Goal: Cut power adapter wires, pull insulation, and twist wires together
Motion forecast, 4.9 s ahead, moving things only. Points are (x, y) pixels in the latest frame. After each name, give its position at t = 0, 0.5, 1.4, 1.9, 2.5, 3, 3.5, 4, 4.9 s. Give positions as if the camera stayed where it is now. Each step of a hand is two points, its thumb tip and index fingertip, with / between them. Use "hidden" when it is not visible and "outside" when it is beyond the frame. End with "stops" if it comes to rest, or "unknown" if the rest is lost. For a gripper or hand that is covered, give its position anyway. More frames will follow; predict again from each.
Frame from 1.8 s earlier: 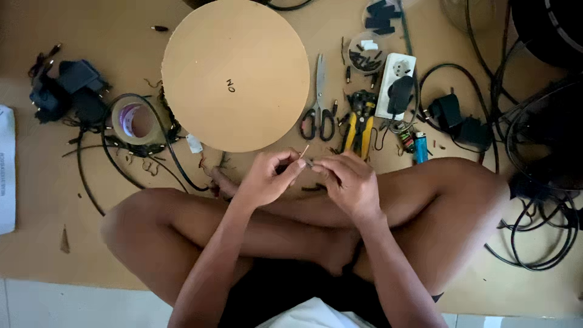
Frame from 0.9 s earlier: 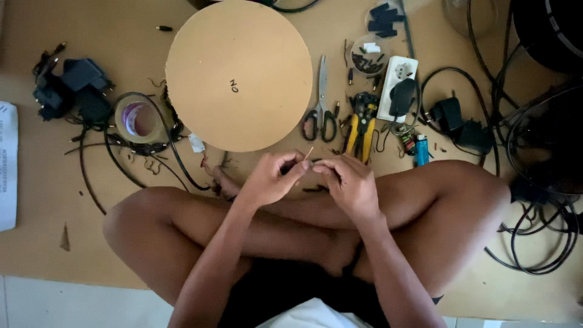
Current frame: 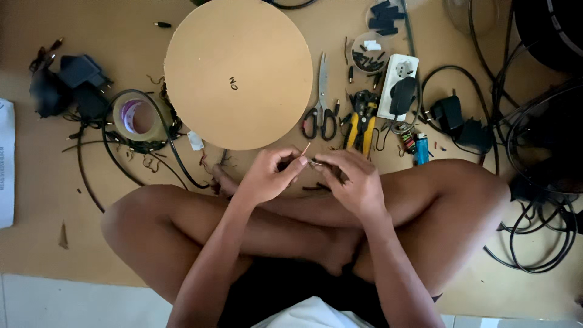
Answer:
small connector with short wire leads: (320, 163) (319, 163) (323, 181) stops
left hand: (305, 160)/(305, 172) (307, 160)/(310, 168) (311, 166)/(311, 183) stops
right hand: (319, 164)/(316, 159) (322, 163)/(326, 169) (319, 163)/(319, 128) (318, 160)/(328, 143) (325, 162)/(326, 125) (316, 166)/(324, 134) (315, 163)/(333, 137) (334, 151)/(320, 139) (325, 157)/(327, 165)

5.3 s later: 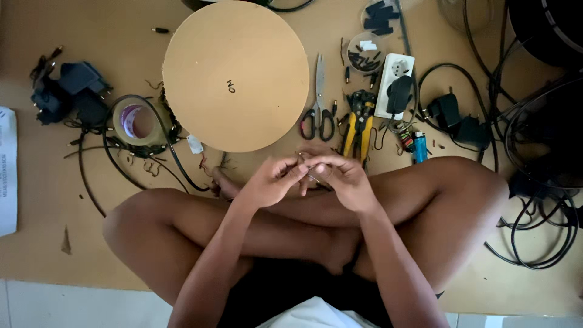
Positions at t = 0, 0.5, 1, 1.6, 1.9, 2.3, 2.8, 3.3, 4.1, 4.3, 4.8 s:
small connector with short wire leads: (322, 182) (321, 183) (321, 182) (322, 181) (319, 171) (318, 171) (317, 169) stops
left hand: (306, 166)/(306, 186) (309, 167)/(308, 186) (308, 163)/(306, 183) (308, 168)/(308, 187) (306, 167)/(306, 185) (310, 168)/(308, 188) (305, 165)/(308, 182) (306, 166)/(309, 182) (306, 166)/(310, 178) (308, 171)/(310, 171) (306, 173)/(309, 172)
right hand: (310, 172)/(302, 167) (312, 166)/(319, 168) (312, 168)/(314, 147) (308, 169)/(314, 159) (315, 165)/(318, 163) (317, 164)/(325, 167) (314, 164)/(309, 158) (318, 164)/(322, 175) (317, 164)/(317, 164) (320, 163)/(320, 172) (321, 163)/(315, 154)

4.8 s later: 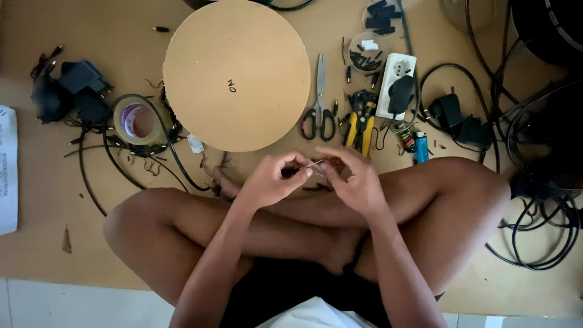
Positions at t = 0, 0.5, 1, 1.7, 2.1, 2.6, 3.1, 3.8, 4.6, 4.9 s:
left hand: (307, 173)/(311, 171) (308, 171)/(310, 173) (304, 162)/(304, 168) (305, 161)/(306, 168) (301, 157)/(303, 167) (305, 159)/(307, 165) (302, 157)/(301, 166) (305, 167)/(304, 170) (306, 163)/(305, 165) (301, 157)/(304, 169)
right hand: (323, 163)/(317, 154) (319, 163)/(318, 168) (315, 167)/(319, 151) (319, 158)/(320, 168) (315, 160)/(314, 156) (315, 159)/(319, 162) (322, 159)/(319, 151) (319, 162)/(318, 168) (317, 162)/(316, 162) (318, 161)/(316, 170)

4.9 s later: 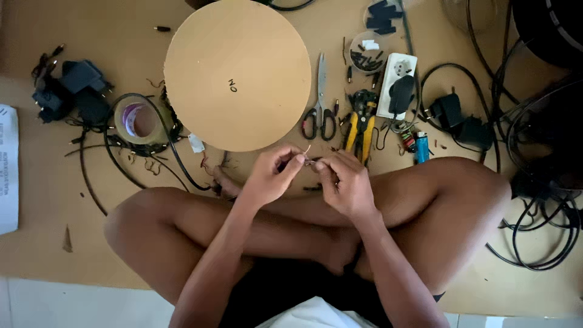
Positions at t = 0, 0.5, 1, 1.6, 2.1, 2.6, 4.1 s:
black cable with stripped ends: (285, 164) (285, 165) (288, 168) (290, 171) (291, 170) (292, 171) (201, 189)
small connector with short wire leads: (317, 162) (317, 164) (320, 168) (322, 175) (322, 171) (321, 168) (316, 163)
left hand: (301, 157)/(304, 169) (304, 157)/(306, 166) (307, 161)/(310, 173) (310, 166)/(310, 180) (309, 166)/(311, 177) (308, 171)/(314, 175) (245, 129)/(251, 117)
right hand: (318, 161)/(316, 170) (317, 162)/(314, 163) (328, 155)/(317, 155) (316, 162)/(315, 165) (320, 162)/(314, 159) (321, 156)/(325, 171) (327, 153)/(328, 152)

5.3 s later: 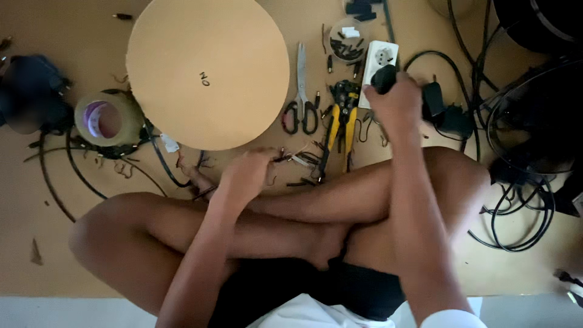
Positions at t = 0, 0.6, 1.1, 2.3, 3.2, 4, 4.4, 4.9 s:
black cable with stripped ends: (260, 164) (265, 159) (265, 149) (238, 149) stops
black power adapter with cord: (385, 80) (397, 77) (413, 87) (531, 167) (407, 148) (311, 163) (298, 170) (279, 170)
left hand: (270, 164)/(269, 173) (259, 164)/(257, 159) (274, 153)/(265, 142) (345, 269)/(336, 264) (352, 180)/(366, 174) (281, 162)/(293, 157) (269, 152)/(268, 167) (268, 136)/(268, 141)
right hand: (365, 89)/(394, 77) (379, 75)/(404, 79) (410, 83)/(414, 85) (558, 194)/(535, 150) (403, 141)/(395, 127) (292, 145)/(290, 132) (279, 157)/(281, 151) (255, 176)/(251, 163)

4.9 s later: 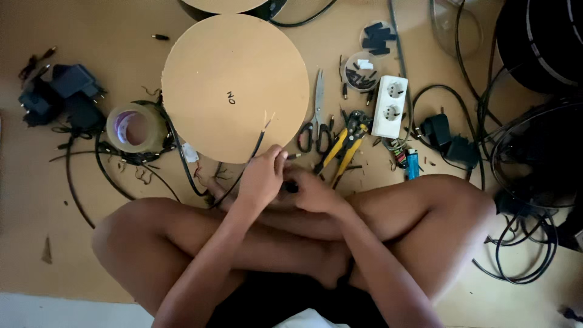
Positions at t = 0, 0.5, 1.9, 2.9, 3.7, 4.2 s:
scissors with black and red handles: (317, 118) (317, 118) (317, 132) (316, 186) (312, 180) (311, 178)
left hand: (284, 153)/(283, 157) (275, 146)/(279, 148) (284, 148)/(283, 145) (286, 149)/(286, 146) (299, 156)/(302, 153) (298, 155)/(300, 153)
right hand: (270, 190)/(266, 177) (293, 160)/(300, 143) (312, 149)/(311, 137) (307, 214)/(320, 166) (306, 203)/(303, 186) (306, 195)/(302, 185)

